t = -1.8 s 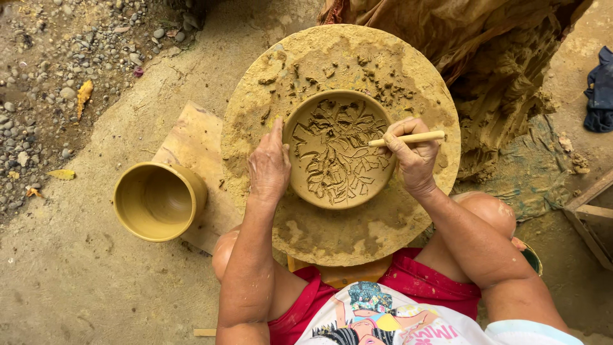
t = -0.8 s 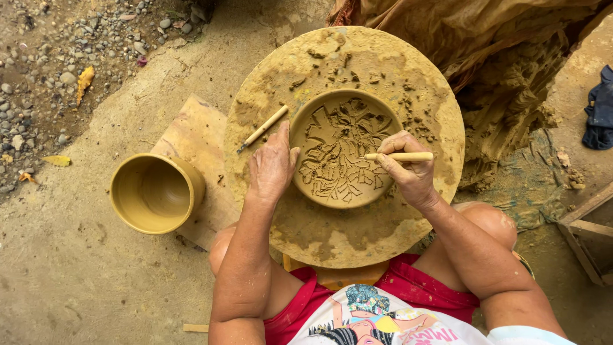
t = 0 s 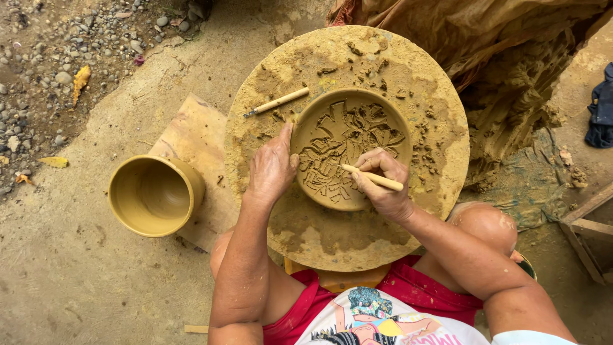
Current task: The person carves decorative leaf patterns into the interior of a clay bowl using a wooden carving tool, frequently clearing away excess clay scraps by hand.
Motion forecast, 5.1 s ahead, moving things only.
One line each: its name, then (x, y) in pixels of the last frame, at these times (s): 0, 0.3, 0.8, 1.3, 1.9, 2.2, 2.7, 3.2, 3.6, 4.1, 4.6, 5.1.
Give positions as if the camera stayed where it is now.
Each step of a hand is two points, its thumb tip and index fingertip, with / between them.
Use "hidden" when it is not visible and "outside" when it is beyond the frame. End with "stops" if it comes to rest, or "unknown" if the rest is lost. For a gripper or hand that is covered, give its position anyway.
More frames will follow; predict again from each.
wooden carving tool: (372, 177) (371, 174) (372, 184) (370, 184) (366, 188) (363, 193) (361, 198) (361, 202) (361, 207) (386, 144) (326, 147) (320, 149)
left hand: (293, 156)/(286, 119) (293, 154)/(289, 114) (296, 156)/(290, 118) (297, 157)/(289, 120) (297, 158)/(289, 122) (296, 159)/(287, 122) (295, 166)/(287, 114) (301, 179)/(281, 118) (296, 158)/(285, 127) (298, 164)/(289, 144) (300, 163)/(289, 135) (299, 163)/(287, 131)
right hand: (354, 172)/(362, 174) (354, 176)/(360, 172) (357, 178)/(366, 178) (356, 179)/(366, 178) (352, 183)/(363, 183) (350, 186)/(361, 187) (346, 192)/(360, 190) (345, 197)/(360, 196) (348, 203)/(362, 201) (376, 147)/(381, 140) (335, 170)/(317, 139) (330, 171)/(311, 139)

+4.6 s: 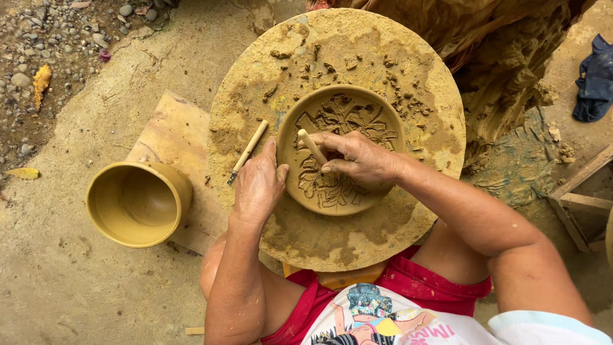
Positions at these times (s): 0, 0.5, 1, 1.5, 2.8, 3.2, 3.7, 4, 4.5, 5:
wooden carving tool: (313, 149) (306, 152) (305, 156) (306, 159) (377, 162) (371, 165) (368, 162) (374, 159) (377, 167) (368, 181)
left hand: (286, 167)/(272, 137) (286, 167)/(270, 132) (285, 167)/(272, 133) (285, 168)/(271, 133) (285, 168)/(275, 128) (283, 167)/(273, 125) (284, 168)/(274, 126) (288, 163)/(279, 131) (343, 183)/(338, 157) (272, 151)/(268, 140)
right hand: (324, 173)/(303, 140) (319, 174)/(297, 141) (318, 175)/(296, 145) (320, 174)/(294, 146) (359, 168)/(366, 163) (355, 171)/(361, 160) (355, 171)/(358, 162) (359, 167)/(363, 160) (358, 175)/(364, 164) (352, 186)/(354, 184)

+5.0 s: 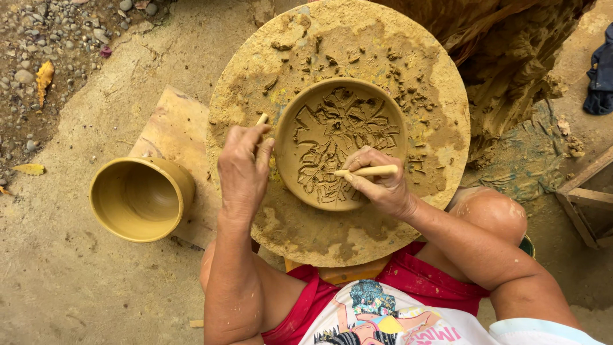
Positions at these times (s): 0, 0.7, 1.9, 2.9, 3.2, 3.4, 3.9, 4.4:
wooden carving tool: (367, 172) (362, 179) (388, 153) (357, 181) (375, 165) (370, 166) (367, 185) (365, 178)
left hand: (270, 143)/(266, 132) (284, 164)/(274, 147) (293, 148)/(291, 147) (283, 157)/(271, 146) (289, 144)/(273, 132) (329, 170)/(322, 150) (260, 140)/(261, 137) (284, 159)/(272, 139)
right hand: (350, 177)/(353, 175) (344, 183)/(343, 182) (370, 154)/(372, 155) (340, 183)/(341, 183) (354, 172)/(356, 167) (352, 176)/(354, 167) (347, 185)/(350, 186) (344, 183)/(350, 182)

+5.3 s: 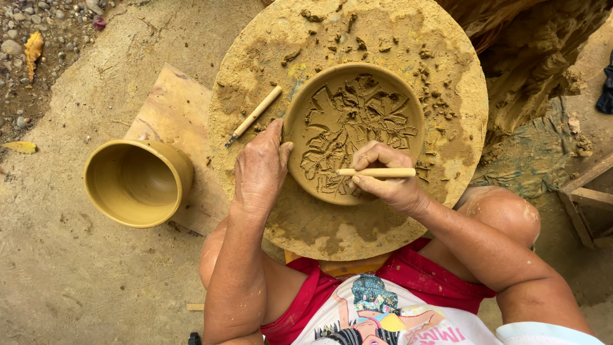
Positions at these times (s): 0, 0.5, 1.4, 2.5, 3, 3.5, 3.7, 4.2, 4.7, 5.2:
wooden carving tool: (376, 172) (374, 177) (376, 175) (369, 169) (364, 162) (375, 159) (381, 165) (430, 140) (379, 166) (377, 161)
left hand: (293, 146)/(280, 122) (292, 147)/(281, 124) (292, 146)/(280, 121) (285, 144)/(270, 114) (289, 149)/(278, 115) (289, 149)/(278, 114) (308, 140)/(296, 120) (329, 146)/(316, 144) (287, 145)/(272, 113) (290, 146)/(274, 113)
right hand: (358, 177)/(361, 173) (355, 179)/(362, 175) (354, 172)/(364, 177) (349, 173)/(354, 171) (342, 169)/(345, 170) (352, 159)/(363, 164) (356, 168)/(360, 164) (416, 140)/(414, 141) (359, 171)/(367, 174) (363, 159)/(368, 165)

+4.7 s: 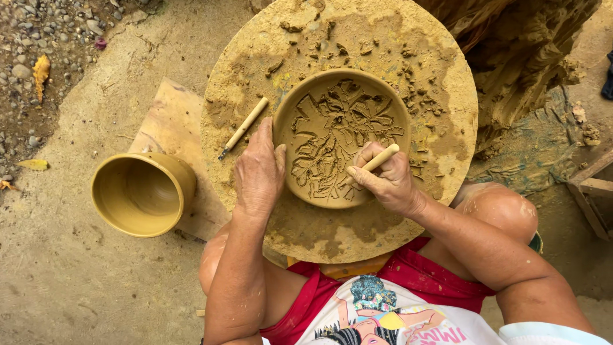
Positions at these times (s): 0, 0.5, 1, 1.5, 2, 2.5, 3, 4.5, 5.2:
wooden carving tool: (372, 165) (370, 160) (359, 215) (357, 229) (357, 221) (368, 205) (362, 220) (356, 229) (363, 221)
right hand: (352, 170)/(359, 173) (355, 158)/(361, 163) (339, 214)/(346, 209) (334, 229)/(344, 218) (337, 221)/(345, 211) (346, 206)/(353, 203) (340, 220)/(346, 210) (335, 225)/(348, 219) (342, 222)/(346, 215)

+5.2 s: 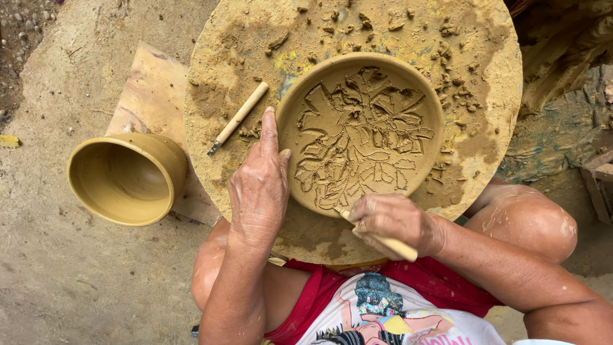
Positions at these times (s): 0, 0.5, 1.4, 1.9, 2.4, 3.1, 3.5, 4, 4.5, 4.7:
wooden carving tool: (378, 236) (370, 180) (368, 181) (374, 178) (401, 170) (388, 173) (389, 179) (383, 189) (376, 187) (375, 187)
left hand: (288, 157)/(264, 106) (289, 155)/(265, 106) (288, 154)/(268, 105) (289, 153)/(266, 104) (338, 179)/(329, 159) (291, 150)/(267, 118) (289, 144)/(267, 110) (291, 147)/(265, 102) stops
right hand: (354, 233)/(359, 229) (354, 191)/(365, 178) (352, 191)/(365, 180) (361, 186)/(373, 177) (382, 179)/(388, 165) (368, 181)/(371, 178) (369, 186)/(372, 184) (359, 193)/(367, 192) stops

